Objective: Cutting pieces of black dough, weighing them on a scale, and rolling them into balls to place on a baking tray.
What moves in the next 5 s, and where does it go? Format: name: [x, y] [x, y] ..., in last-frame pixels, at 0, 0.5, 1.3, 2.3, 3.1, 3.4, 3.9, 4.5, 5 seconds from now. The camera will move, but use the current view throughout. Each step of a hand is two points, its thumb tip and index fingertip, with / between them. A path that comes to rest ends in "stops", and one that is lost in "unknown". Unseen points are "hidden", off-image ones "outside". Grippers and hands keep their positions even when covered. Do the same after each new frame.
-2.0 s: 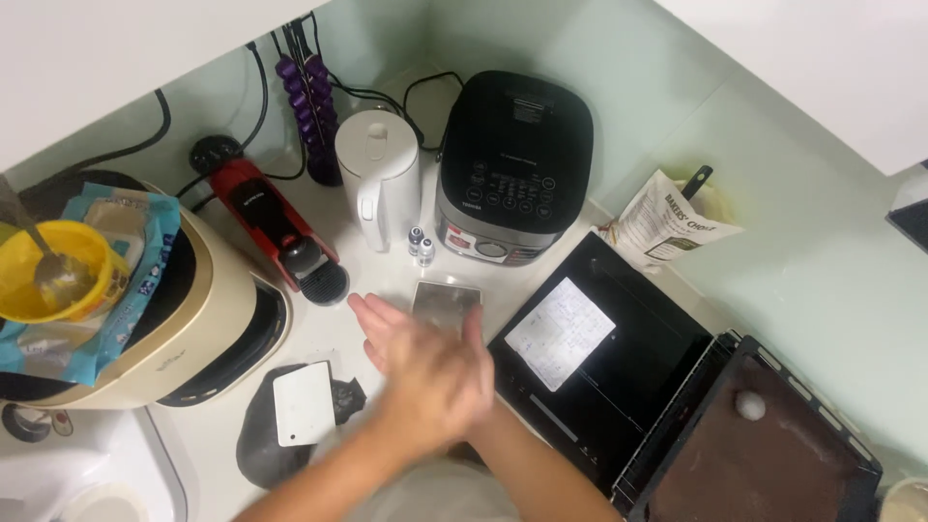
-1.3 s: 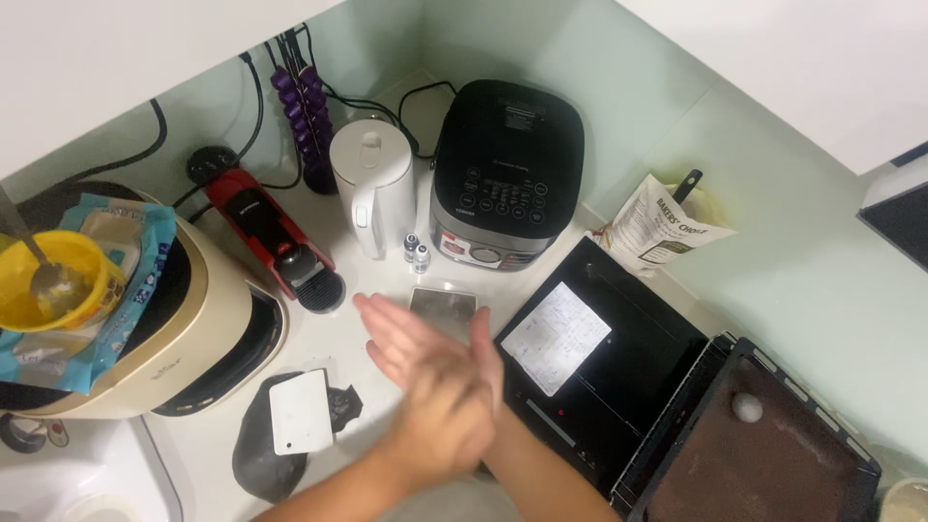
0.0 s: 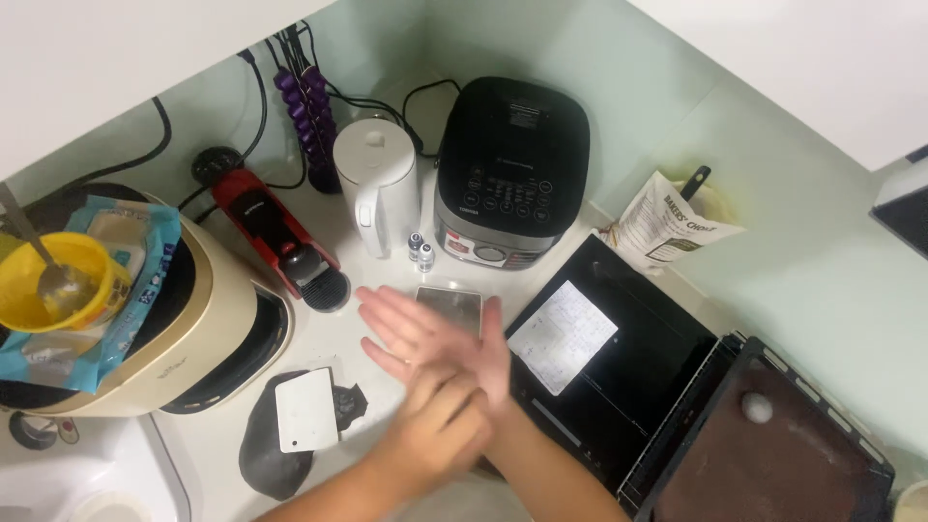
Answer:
black dough ball: hidden hidden [380, 342] [431, 387] [405, 384] [410, 396] [419, 418] [414, 413] [413, 380]
left hand: [473, 407]/[470, 396] [462, 379]/[453, 364] [403, 344]/[396, 326] [450, 376]/[441, 361] [441, 401]/[432, 384] [436, 398]/[427, 391] [437, 412]/[428, 402] [434, 401]/[425, 396] [462, 398]/[453, 388]
right hand: [505, 287]/[378, 294] [469, 299]/[348, 304] [447, 271]/[342, 291] [447, 296]/[331, 303] [457, 312]/[341, 326] [459, 319]/[343, 329] [456, 294]/[338, 309] [455, 295]/[338, 309] [450, 298]/[335, 309]

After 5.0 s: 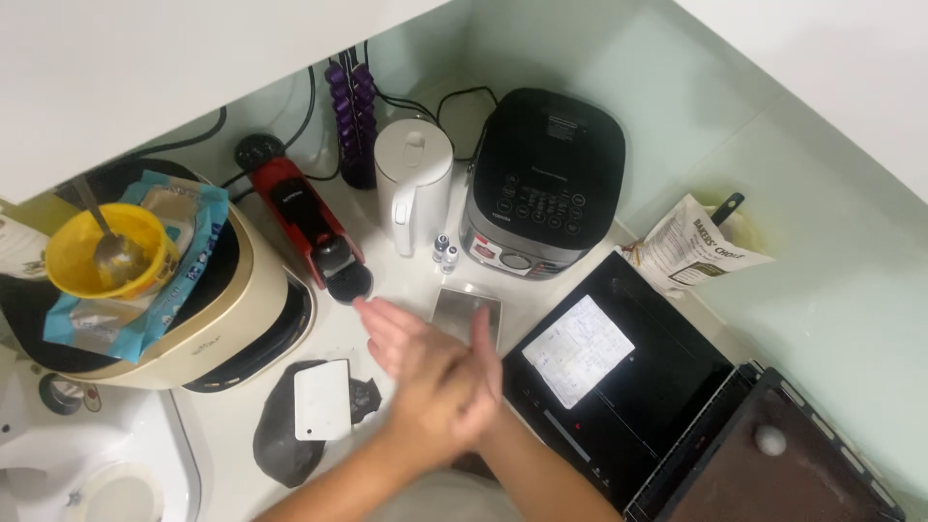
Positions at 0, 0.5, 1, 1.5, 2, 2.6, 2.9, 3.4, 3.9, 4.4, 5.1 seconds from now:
black dough ball: [448, 377] [437, 366] [456, 399] [437, 382] [419, 365] [418, 373] [421, 368] [429, 404] [484, 415] outside outside
left hand: [493, 400]/[487, 389] [475, 378]/[469, 362] [476, 406]/[467, 389] [475, 402]/[464, 393] [459, 381]/[448, 365] [463, 410]/[453, 393] [457, 396]/[451, 378] [452, 416]/[445, 397] [478, 435]/[483, 378] outside outside
right hand: [490, 300]/[377, 300] [500, 296]/[386, 302] [497, 287]/[383, 290] [466, 298]/[349, 309] [477, 299]/[363, 304] [479, 301]/[363, 305] [469, 309]/[355, 314] [490, 301]/[372, 302] [561, 358]/[453, 321] outside/[629, 452] outside

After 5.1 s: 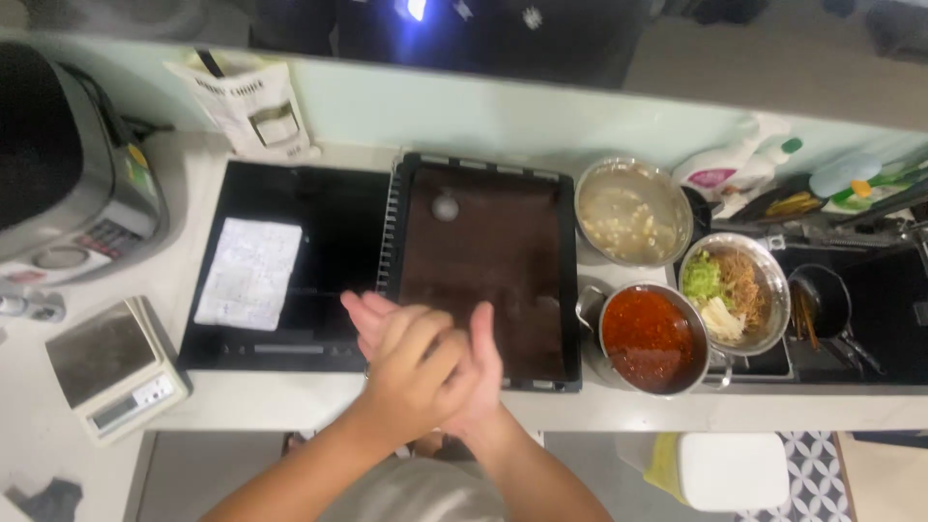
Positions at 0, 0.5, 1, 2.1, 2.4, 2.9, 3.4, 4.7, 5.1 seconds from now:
black dough ball: [434, 354] [440, 364] [446, 375] [463, 374] [450, 368] hidden hidden [463, 362] [513, 248]
left hand: [495, 418]/[489, 395] [472, 361]/[468, 340] [456, 384]/[453, 373] [186, 61]/[128, 3] [180, 54]/[111, 11] [475, 385]/[475, 355] [484, 403]/[483, 384] [475, 383]/[496, 333] [528, 260]/[530, 238]
right hand: [494, 300]/[373, 296] [514, 272]/[393, 269] [486, 264]/[363, 266] [515, 297]/[406, 288] [494, 285]/[386, 285] [492, 301]/[369, 307] [525, 300]/[403, 295] [517, 289]/[429, 303] [564, 313]/[504, 310]

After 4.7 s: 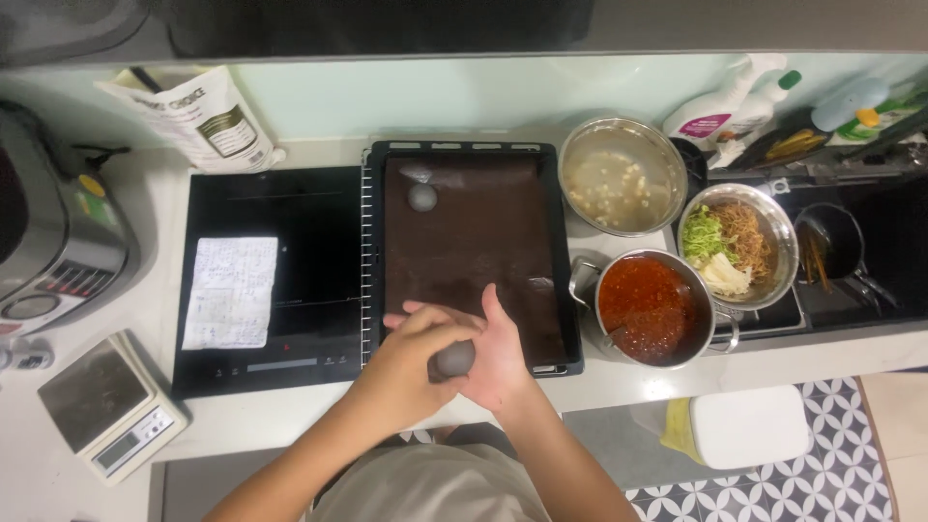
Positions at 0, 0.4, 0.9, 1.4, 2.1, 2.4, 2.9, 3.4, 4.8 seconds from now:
black dough ball: [454, 358] [497, 228] [499, 195] [509, 196] stops
black dough piece: hidden hidden hidden hidden outside outside [54, 500] [77, 403] [77, 403]
left hand: [462, 386]/[478, 331] [510, 242]/[510, 218] [506, 220]/[520, 177] [269, 408]/[263, 402] outside outside outside outside outside
right hand: [497, 279]/[405, 305] [554, 294]/[492, 298] [569, 327]/[516, 325] [345, 326]/[324, 345] outside outside outside outside outside

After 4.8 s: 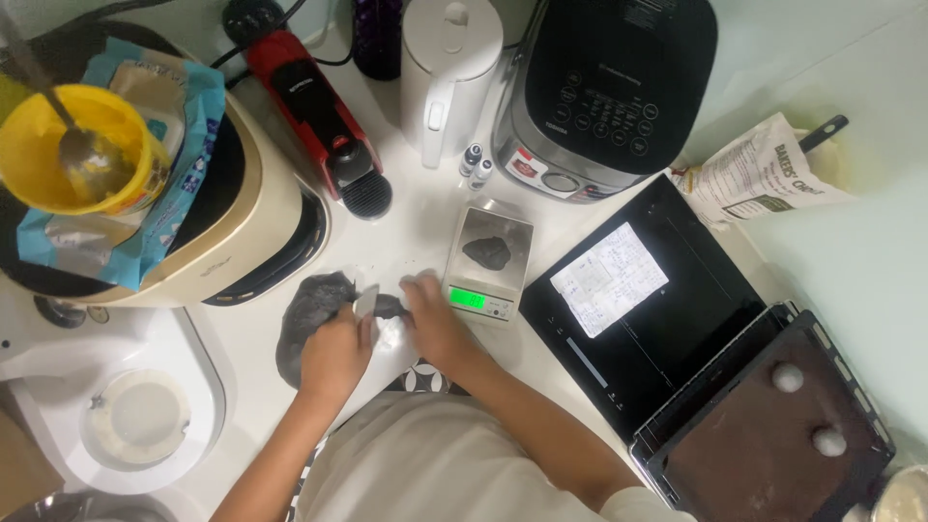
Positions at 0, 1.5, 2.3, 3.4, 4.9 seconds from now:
white plastic dough scraper: [365, 306] [325, 322] [368, 307] [353, 321] [353, 321]
black dough piece: [487, 252] [487, 252] [487, 252] [533, 327] hidden
left hand: [369, 319]/[353, 320] [329, 313]/[312, 304] [374, 299]/[338, 279] [541, 367]/[562, 333] [517, 399]/[523, 366]
right hand: [407, 317]/[402, 286] [404, 316]/[398, 277] [426, 312]/[410, 295] [601, 235]/[480, 214] [534, 272]/[391, 259]

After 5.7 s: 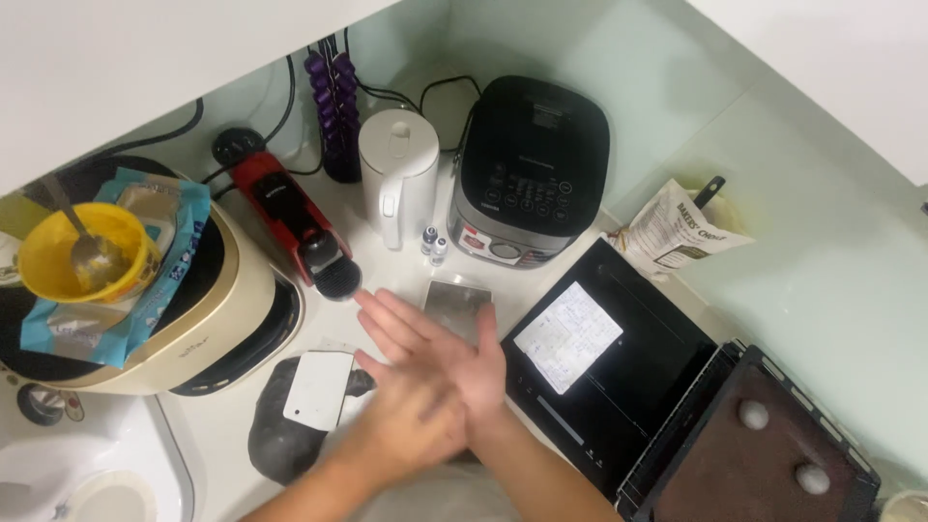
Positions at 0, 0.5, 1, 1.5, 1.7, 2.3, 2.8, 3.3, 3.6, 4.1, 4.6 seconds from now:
black dough piece: [432, 405] [427, 395] [423, 385] [421, 367] [420, 359] [416, 366] [456, 413] [432, 375] [424, 378] [446, 414] [460, 402]
left hand: [463, 425]/[465, 402] [466, 402]/[467, 373] [466, 419]/[464, 394] [475, 410]/[470, 391] [452, 378]/[449, 354] [452, 397]/[448, 373] [476, 421]/[473, 397] [482, 425]/[478, 404] [458, 397]/[449, 378] [478, 437]/[480, 418] [480, 418]/[474, 404]
right hand: [495, 294]/[372, 294] [474, 303]/[357, 305] [497, 299]/[381, 293] [480, 294]/[357, 299] [488, 296]/[366, 301] [494, 304]/[373, 304] [495, 304]/[369, 304] [472, 313]/[354, 321] [471, 321]/[357, 327] [507, 299]/[380, 301] [485, 310]/[358, 315]

